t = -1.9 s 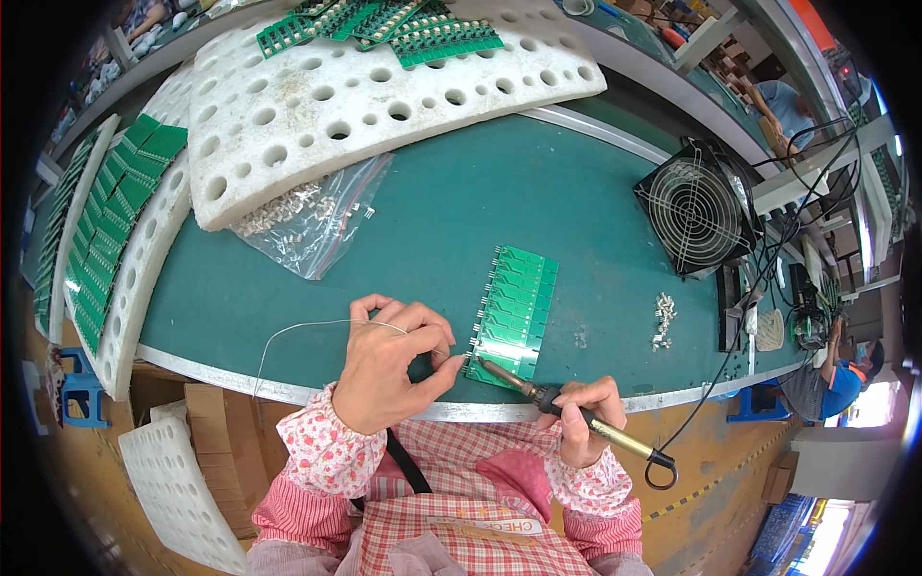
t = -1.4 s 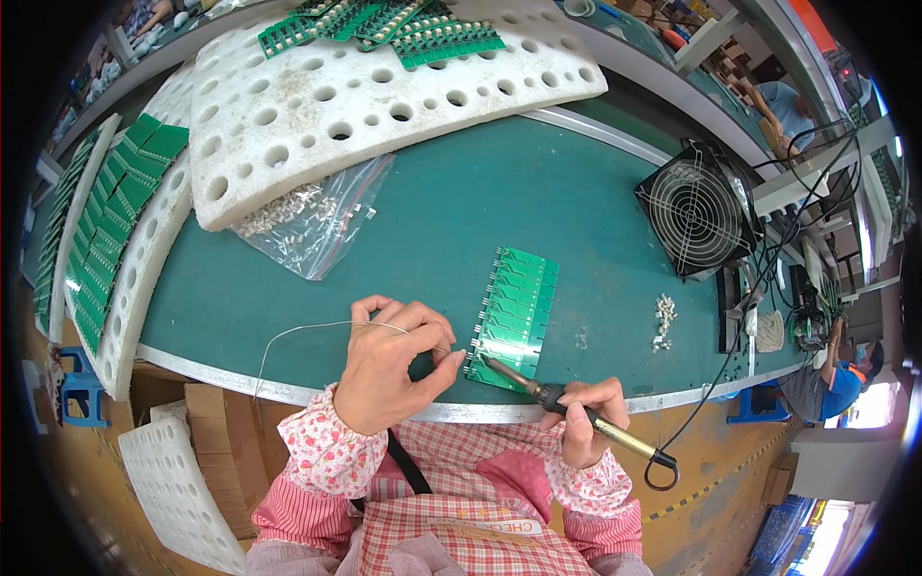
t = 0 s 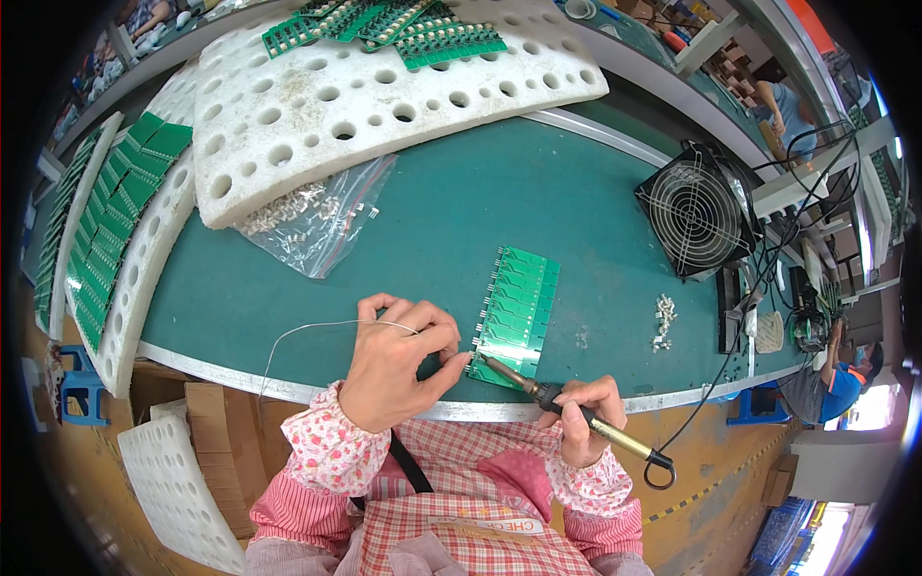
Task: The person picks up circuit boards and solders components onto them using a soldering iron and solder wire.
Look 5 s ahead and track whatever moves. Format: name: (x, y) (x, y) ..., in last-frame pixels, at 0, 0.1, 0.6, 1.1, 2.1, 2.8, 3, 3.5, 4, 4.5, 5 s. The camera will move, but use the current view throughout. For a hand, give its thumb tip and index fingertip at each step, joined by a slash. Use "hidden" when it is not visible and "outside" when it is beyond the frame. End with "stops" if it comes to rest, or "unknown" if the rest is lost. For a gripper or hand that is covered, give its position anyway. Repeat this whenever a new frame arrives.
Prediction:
green circuit board panel: (514, 317) (514, 317) (514, 317) (514, 317) (514, 317) (514, 317) (514, 317) (514, 317) (514, 318) (581, 299) (551, 301)
soldering iron: (573, 410) (579, 410) (576, 420) (573, 421) (576, 417) (574, 415) (574, 415) (539, 406) (575, 294) (644, 334) (636, 339)
solder wire: (334, 323) (333, 323) (335, 322) (336, 322) (337, 323) (342, 323) (341, 323) (404, 396) (353, 338) (482, 292) (475, 262)
right hand: (564, 402)/(568, 398) (572, 402)/(574, 399) (572, 412)/(570, 407) (565, 412)/(565, 409) (571, 410)/(572, 404) (565, 406)/(566, 403) (565, 406)/(567, 403) (514, 426)/(517, 416) (535, 305)/(565, 254) (604, 318)/(655, 289) (603, 330)/(631, 313)

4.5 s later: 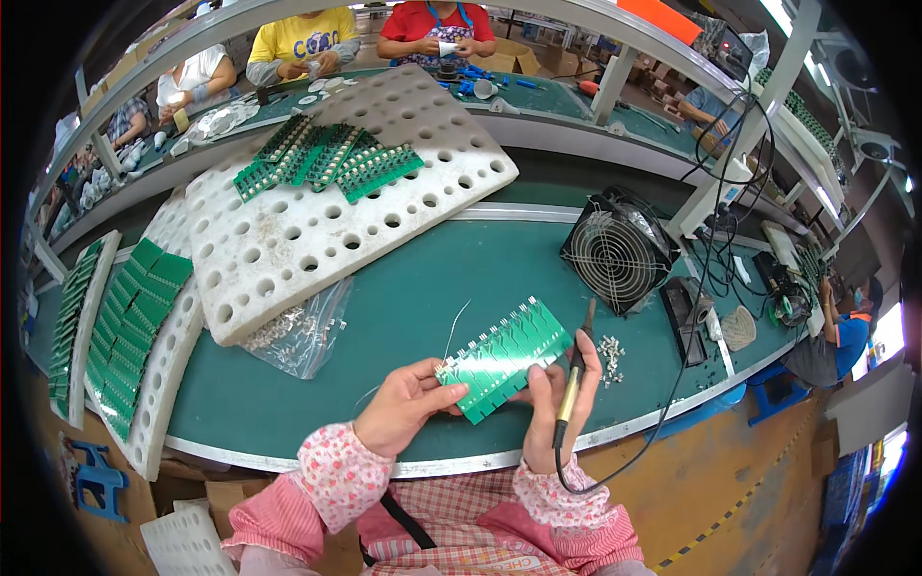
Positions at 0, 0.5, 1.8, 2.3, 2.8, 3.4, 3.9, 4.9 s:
green circuit board panel: (506, 360) (487, 366) (488, 368) (483, 370) (482, 363) (469, 360) (159, 266) (122, 261)
solder wire: (431, 372) (425, 350) (421, 344) (415, 343) (417, 341) (411, 344) hidden hidden
left hand: (462, 387)/(469, 371) (437, 360)/(453, 357) (425, 366)/(436, 363) (423, 366)/(435, 361) (422, 360)/(431, 364) (416, 378)/(421, 366) (158, 294)/(161, 293) (148, 244)/(151, 250)
right hand: (534, 370)/(578, 334) (542, 380)/(567, 360) (536, 384)/(555, 365) (533, 386)/(550, 367) (531, 381)/(549, 361) (552, 379)/(568, 362) (541, 375)/(552, 353) (548, 384)/(559, 364)

